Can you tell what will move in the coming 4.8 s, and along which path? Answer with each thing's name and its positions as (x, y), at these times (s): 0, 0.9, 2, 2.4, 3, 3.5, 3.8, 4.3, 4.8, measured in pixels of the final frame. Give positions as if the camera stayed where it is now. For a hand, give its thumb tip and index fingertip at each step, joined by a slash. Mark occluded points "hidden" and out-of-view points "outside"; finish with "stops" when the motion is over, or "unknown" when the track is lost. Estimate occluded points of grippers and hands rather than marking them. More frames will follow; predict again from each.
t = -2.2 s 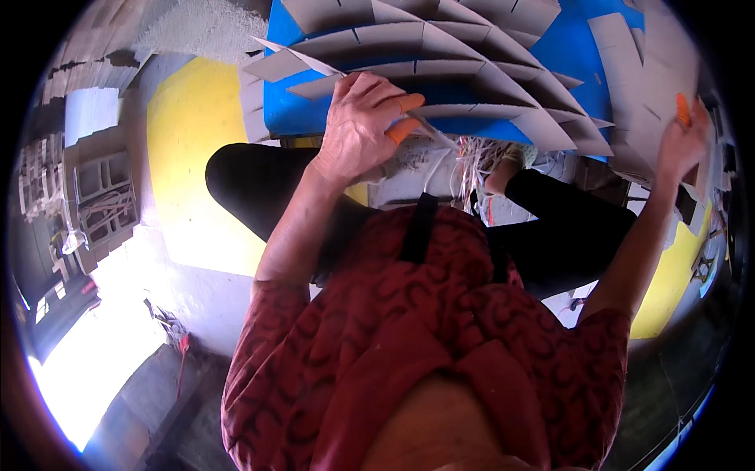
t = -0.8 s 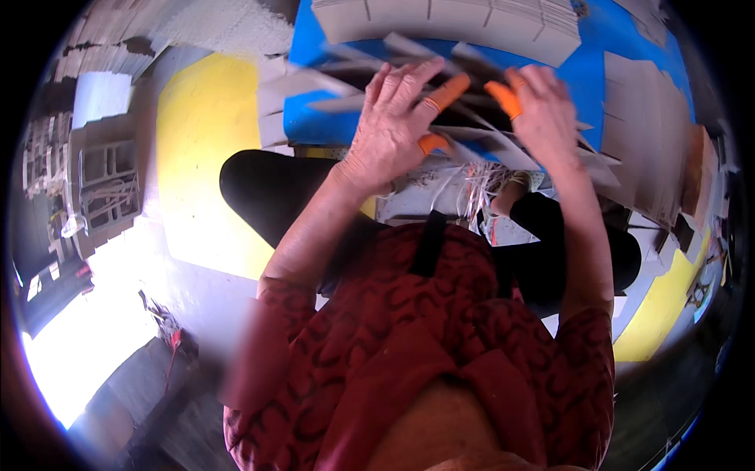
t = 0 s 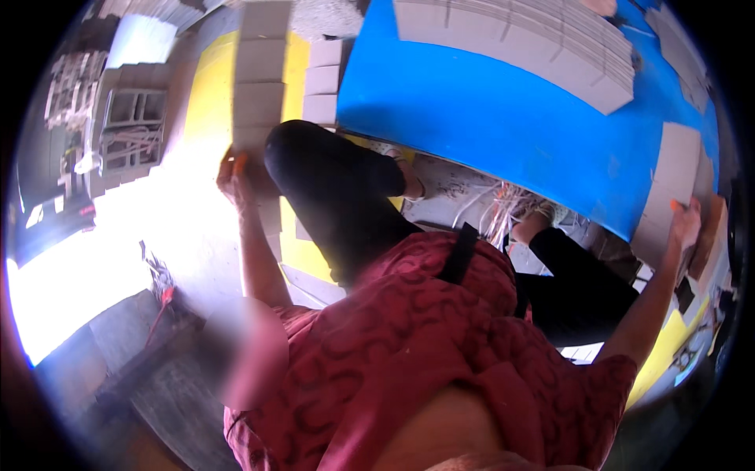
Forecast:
cardboard divider grid: (260, 106) (337, 81) stops
slotted cardboard strip: (669, 188) (594, 84) (532, 80) (541, 75) (529, 100) (544, 86) (522, 101) (506, 104) (524, 126)
slotted cardboard strip: (507, 61) (491, 40) (581, 145) (585, 149) (577, 163) (582, 169) (580, 173) (588, 173) (558, 168)
slotted cardboard strip: hidden hidden hidden (481, 37) (568, 116) (581, 119) (569, 122) (562, 127) (556, 124)
slotted cardboard strip: hidden hidden hidden hidden hidden (480, 37) (530, 71) (529, 86) (537, 81)
left hand: (239, 158)/(233, 149) (422, 11)/outside (488, 91)/(485, 76) (440, 23)/(442, 14) (476, 72)/(476, 59) (436, 21)/(439, 9) (430, 51)/(426, 39) (432, 73)/(430, 65) (436, 73)/(439, 64)
right hand: (679, 199)/(690, 195) (635, 100)/(628, 76) (560, 110)/(555, 54) (565, 116)/(565, 64) (548, 131)/(550, 87) (565, 138)/(568, 95) (547, 140)/(538, 89) (533, 135)/(523, 95) (559, 143)/(553, 100)

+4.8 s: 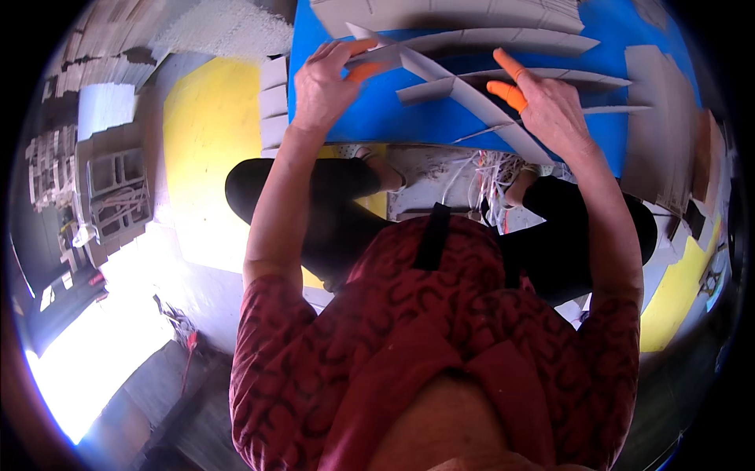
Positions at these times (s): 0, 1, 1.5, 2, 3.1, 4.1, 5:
slotted cardboard strip: (454, 87) (380, 92) (376, 97) (372, 86) (348, 93) (360, 101) (343, 90)
slotted cardboard strip: (554, 114) (554, 114) (554, 114) (554, 114) (554, 114) hidden (470, 128)
slotted cardboard strip: (507, 77) (478, 75) (477, 80) (473, 72) (458, 80) (407, 86) (417, 81)
slotted cardboard strip: (472, 39) (430, 39) (430, 39) (430, 39) (423, 47) (380, 57) (383, 50)
slotted cardboard strip: (643, 112) (639, 126) (597, 105) (554, 68) (513, 64) hidden hidden
slotted cardboard strip: hidden hidden hidden hidden (647, 119) (506, 96) (502, 63)
left hand: (370, 62)/(369, 52) (475, 109)/(474, 97) (478, 114)/(477, 100) (485, 99)/(482, 77) (429, 58)/(441, 47) (470, 136)/(477, 119) (425, 135)/(422, 118)
right hand: (517, 96)/(496, 54) (668, 125)/(676, 104) (620, 93)/(632, 73) (574, 89)/(572, 57) (551, 97)/(536, 70) (559, 122)/(568, 87) (555, 106)/(537, 60)

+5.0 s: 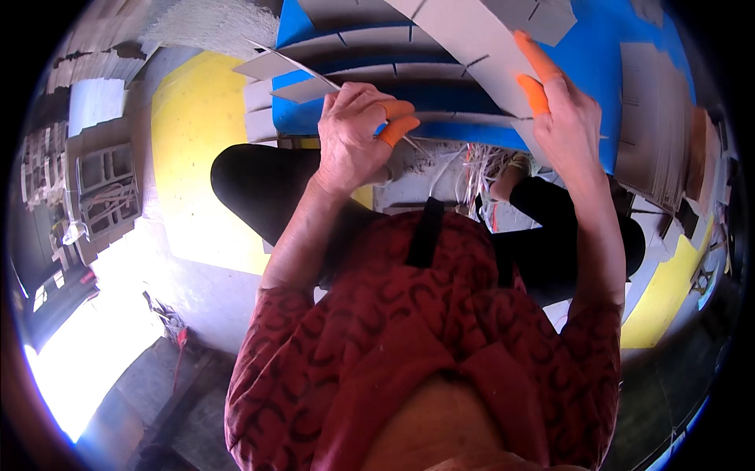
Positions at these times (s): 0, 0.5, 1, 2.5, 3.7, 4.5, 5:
slotted cardboard strip: (324, 80) (319, 79) (322, 82) (353, 64) hidden hidden hidden
slotted cardboard strip: (454, 118) (461, 119) (498, 124) (474, 112) hidden hidden hidden
slotted cardboard strip: (401, 71) (405, 71) (449, 71) (433, 66) hidden hidden hidden
slotted cardboard strip: (366, 39) (369, 36) (403, 32) (397, 29) hidden hidden hidden
slotted cardboard strip: (490, 53) (457, 39) (467, 76) hidden hidden hidden hidden
slotted cardboard strip: (639, 112) (639, 112) (639, 112) (506, 46) hidden hidden hidden
cardboard divider grid: hidden hidden hidden hidden (445, 89) (238, 125) (246, 72)
left hand: (409, 126)/(406, 108) (410, 127)/(408, 108) (396, 129)/(396, 111) (426, 119)/(435, 104) (431, 89)/(447, 56) (225, 176)/(227, 170) (283, 23)/(289, 10)
right hand: (545, 98)/(527, 50) (532, 94)/(503, 42) (582, 77)/(589, 48) (542, 99)/(555, 57) (527, 92)/(520, 73) (667, 118)/(674, 113) (671, 112)/(677, 107)

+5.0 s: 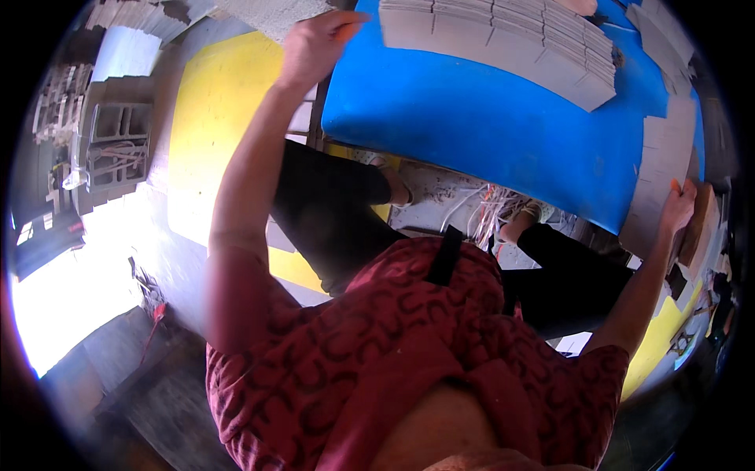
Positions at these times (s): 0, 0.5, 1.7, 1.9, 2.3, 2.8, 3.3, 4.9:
slotted cardboard strip: (661, 171) (583, 109) (524, 87) (523, 89) (505, 101) (507, 92) (484, 94) (444, 120)
slotted cardboard strip: (495, 49) (491, 50) (560, 144) (559, 144) (564, 153) (565, 164) (565, 161) (529, 159)
slotted cardboard strip: hidden hidden (464, 41) (456, 40) (558, 111) (559, 119) (549, 120) (511, 113)
slotted cardboard strip: hidden hidden hidden hidden hidden (445, 36) (516, 78) (494, 78)
slotted cardboard strip: hidden hidden hidden hidden (649, 178) (649, 178) (649, 178) (658, 193)
left hand: (355, 32)/(363, 21) (420, 35)/(425, 26) (415, 20)/(422, 8) (405, 19)/(407, 7) (466, 89)/(463, 76) (401, 9)/(405, 2) (427, 65)/(418, 54) (504, 144)/(502, 137)
right hand: (678, 181)/(684, 177) (611, 123)/(613, 84) (548, 115)/(544, 72) (530, 105)/(540, 64) (522, 119)/(520, 73) (533, 142)/(534, 92) (518, 143)/(497, 93) (677, 190)/(689, 170)

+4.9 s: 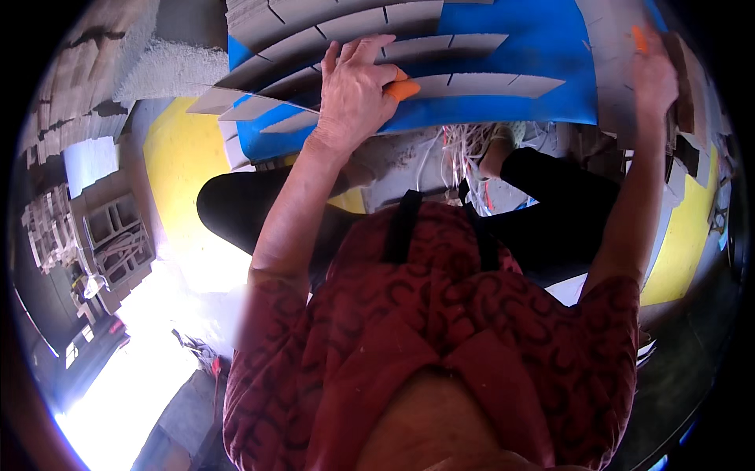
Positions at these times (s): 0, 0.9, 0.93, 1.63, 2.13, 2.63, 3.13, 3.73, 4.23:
slotted cardboard strip: (289, 105) (280, 102) (281, 102) (269, 104) (277, 104) (274, 104) (269, 106) (272, 101) (271, 100)
slotted cardboard strip: (436, 87) (436, 87) (436, 87) (436, 87) (436, 87) (436, 87) (404, 99) stops
slotted cardboard strip: (395, 51) (382, 53) (380, 53) (366, 57) (374, 60) (369, 63) (351, 70) (347, 67) (340, 69)
slotted cardboard strip: (324, 33) (324, 33) (324, 33) (320, 34) (322, 40) (314, 43) (291, 56) (287, 55) (281, 54)
slotted cardboard strip: (619, 59) (466, 23) (458, 20) (445, 11) (433, 21) (439, 28) (491, 35) stops
slotted cardboard strip: hidden hidden hidden (597, 52) (597, 52) (597, 52) (629, 33) (415, 31) (409, 33)
left hand: (403, 85)/(398, 79) (416, 81)/(405, 51) (416, 81)/(405, 51) (338, 42)/(344, 28) (350, 43)/(358, 33) (349, 44)/(353, 29) (348, 115)/(347, 101) (355, 110)/(352, 102) (358, 111)/(353, 101)
right hand: (641, 49)/(642, 21) (489, 27)/outside (482, 28)/outside (473, 18)/outside (488, 42)/(451, 5) (488, 38)/(455, 14) (670, 63)/(669, 40) (489, 37)/(461, 6) (484, 46)/(442, 7)

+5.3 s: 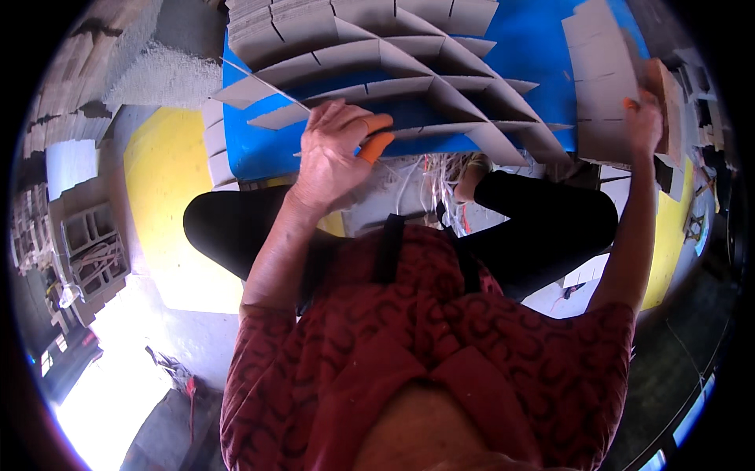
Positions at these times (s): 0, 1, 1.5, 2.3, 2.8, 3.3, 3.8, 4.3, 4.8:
slotted cardboard strip: (301, 106) (292, 99) (287, 99) hidden hidden hidden hidden hidden hidden
slotted cardboard strip: (436, 131) (416, 132) (405, 133) hidden hidden hidden hidden hidden hidden
slotted cardboard strip: (389, 88) (357, 94) (361, 96) hidden hidden hidden hidden hidden hidden
slotted cardboard strip: (348, 55) (319, 63) (331, 60) hidden hidden hidden hidden hidden hidden
slotted cardboard strip: (604, 71) (383, 71) (366, 85) hidden hidden hidden hidden hidden hidden
cardboard divider grid: hidden hidden hidden (161, 150) (215, 164) (174, 145) stops
slotted cardboard strip: hidden (576, 82) (576, 82) (594, 84) (615, 69) (400, 34) (351, 61) (322, 64) (342, 51)
slotted cardboard strip: hidden hidden hidden (371, 21) (371, 21) (349, 25) (380, 63) (471, 102) (476, 93)
left hand: (383, 140)/(387, 123) (369, 145)/(368, 134) (370, 149)/(371, 133) (158, 156)/(140, 141) (213, 206)/(210, 202) (260, 32)/(256, 19) (332, 81)/(327, 71) (384, 125)/(385, 112) (262, 35)/(261, 23)
right hand: (632, 100)/(640, 88) (441, 133)/(424, 77) (413, 121)/(385, 87) (601, 82)/(618, 66) (637, 82)/(643, 72) (449, 31)/outside (395, 19)/outside (389, 71)/(367, 25) (413, 61)/(376, 12)

